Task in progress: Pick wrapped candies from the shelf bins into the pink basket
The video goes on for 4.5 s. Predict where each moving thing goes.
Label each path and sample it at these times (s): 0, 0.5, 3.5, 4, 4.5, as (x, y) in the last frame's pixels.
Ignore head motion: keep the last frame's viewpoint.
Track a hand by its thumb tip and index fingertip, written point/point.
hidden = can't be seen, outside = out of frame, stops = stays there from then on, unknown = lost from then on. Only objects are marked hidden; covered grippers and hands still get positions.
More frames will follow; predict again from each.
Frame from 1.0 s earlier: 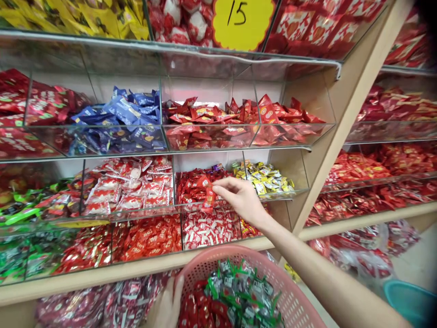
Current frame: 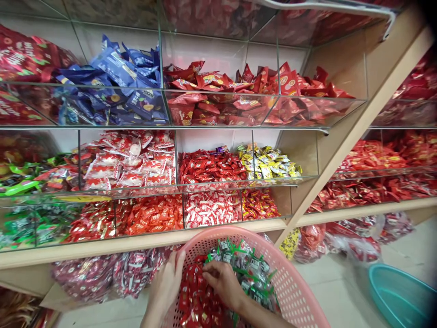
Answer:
pink plastic basket: (242, 286) (244, 283) hidden hidden (238, 259)
right hand: (206, 274)/(203, 277) (207, 269)/(203, 273) (219, 174)/(219, 166) (221, 168)/(222, 167) (227, 151)/(230, 154)

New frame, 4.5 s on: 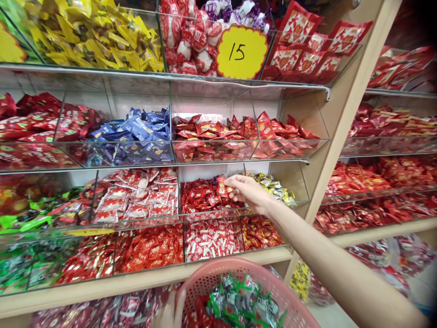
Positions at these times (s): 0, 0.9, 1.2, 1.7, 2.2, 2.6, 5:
pink plastic basket: (244, 299) outside outside outside outside outside hidden
red wrapped candy: (224, 190) (205, 321) outside outside (202, 316) hidden hidden
left hand: (175, 313)/(181, 290) (184, 294)/(183, 297) (183, 295)/(181, 296) (182, 295)/(180, 293) (183, 295)/(181, 296) (183, 295)/(183, 299) unknown
right hand: (224, 183)/(227, 185) (209, 312)/(215, 314) outside outside (201, 308)/(206, 300) outside/(194, 326) (227, 210)/(224, 208)

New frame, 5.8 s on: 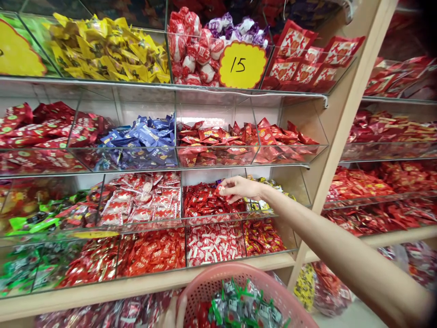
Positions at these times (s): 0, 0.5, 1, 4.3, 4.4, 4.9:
pink plastic basket: hidden outside outside (246, 303) stops
red wrapped candy: (221, 190) (221, 272) (201, 318) hidden hidden hidden
right hand: (220, 194)/(221, 193) (224, 271)/(221, 268) (201, 324)/(210, 319) (201, 202)/(197, 202) (201, 201)/(195, 200) (200, 204)/(196, 205)

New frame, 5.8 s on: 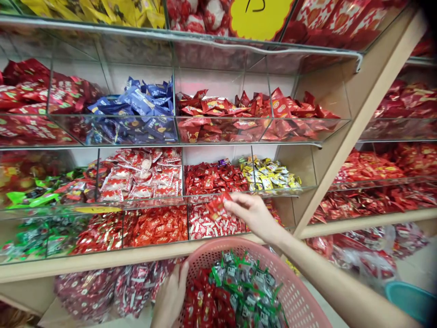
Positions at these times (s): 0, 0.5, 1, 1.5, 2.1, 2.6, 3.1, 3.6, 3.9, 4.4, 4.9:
pink plastic basket: (247, 291) (248, 296) (249, 295) (248, 290) (247, 278) (247, 278) (247, 278) (248, 288) (248, 295) (249, 298) (247, 287)
red wrapped candy: (219, 204) (215, 287) (213, 285) (194, 277) hidden hidden hidden hidden hidden hidden hidden
red wrapped candy: hidden hidden hidden hidden hidden hidden (212, 174) (216, 216) (212, 273) (212, 286) hidden
left hand: (185, 266)/(186, 267) (186, 266)/(186, 268) (186, 266)/(185, 265) (185, 268)/(184, 266) (181, 277)/(184, 262) (174, 284)/(185, 263) (177, 284)/(184, 264) (185, 266)/(186, 266) stops
right hand: (226, 204)/(229, 215) (217, 284)/(225, 294) (218, 281)/(234, 293) (196, 273)/(202, 282) (206, 214)/(203, 216) (211, 180)/(202, 181) (213, 182)/(208, 175) (222, 221)/(216, 215) (213, 278)/(217, 275) (218, 295)/(211, 281) (218, 302)/(207, 288)

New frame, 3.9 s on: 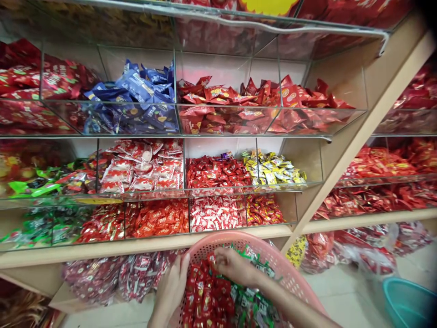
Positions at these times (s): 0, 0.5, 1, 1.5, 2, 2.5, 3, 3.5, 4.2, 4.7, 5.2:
pink plastic basket: (247, 286) (248, 288) (247, 278) (245, 267) (244, 265) (247, 274) (248, 287) (247, 285) (244, 267) (244, 264) (247, 275)
red wrapped candy: (212, 264) (212, 276) hidden hidden hidden hidden hidden hidden hidden hidden hidden
red wrapped candy: hidden hidden hidden hidden (209, 173) (210, 171) (211, 283) hidden hidden hidden hidden
left hand: (187, 257)/(187, 259) (188, 256)/(188, 260) (186, 258)/(185, 258) (184, 268)/(185, 255) (173, 275)/(186, 255) (185, 257)/(186, 255) (185, 258)/(188, 256) (184, 259)/(187, 257) (175, 275)/(185, 254) (173, 276)/(185, 254) (183, 259)/(184, 252)
right hand: (214, 269)/(217, 266) (218, 285)/(211, 271) (217, 291)/(207, 278) (221, 187)/(213, 182) (211, 179)/(207, 171) (212, 175)/(207, 167) (216, 290)/(208, 279) (183, 312)/(191, 312) (197, 240)/(195, 231) (200, 192)/(199, 180) (201, 186)/(200, 181)

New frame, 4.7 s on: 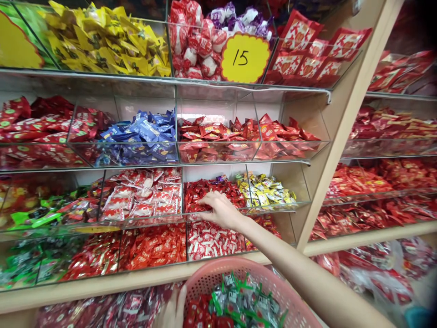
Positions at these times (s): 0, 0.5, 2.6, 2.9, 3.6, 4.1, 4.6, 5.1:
pink plastic basket: (247, 298) (251, 312) hidden hidden (247, 298) outside (253, 326) (253, 324)
red wrapped candy: hidden hidden hidden (209, 203) (212, 195) (212, 314) outside hidden
left hand: (170, 318)/(183, 289) (181, 295)/(182, 287) unknown
right hand: (198, 217)/(198, 205) (199, 211)/(198, 206) (215, 203)/(214, 204) (210, 200)/(217, 208) (216, 193)/(219, 200) (215, 299)/(219, 310) outside (224, 253)/(203, 275)

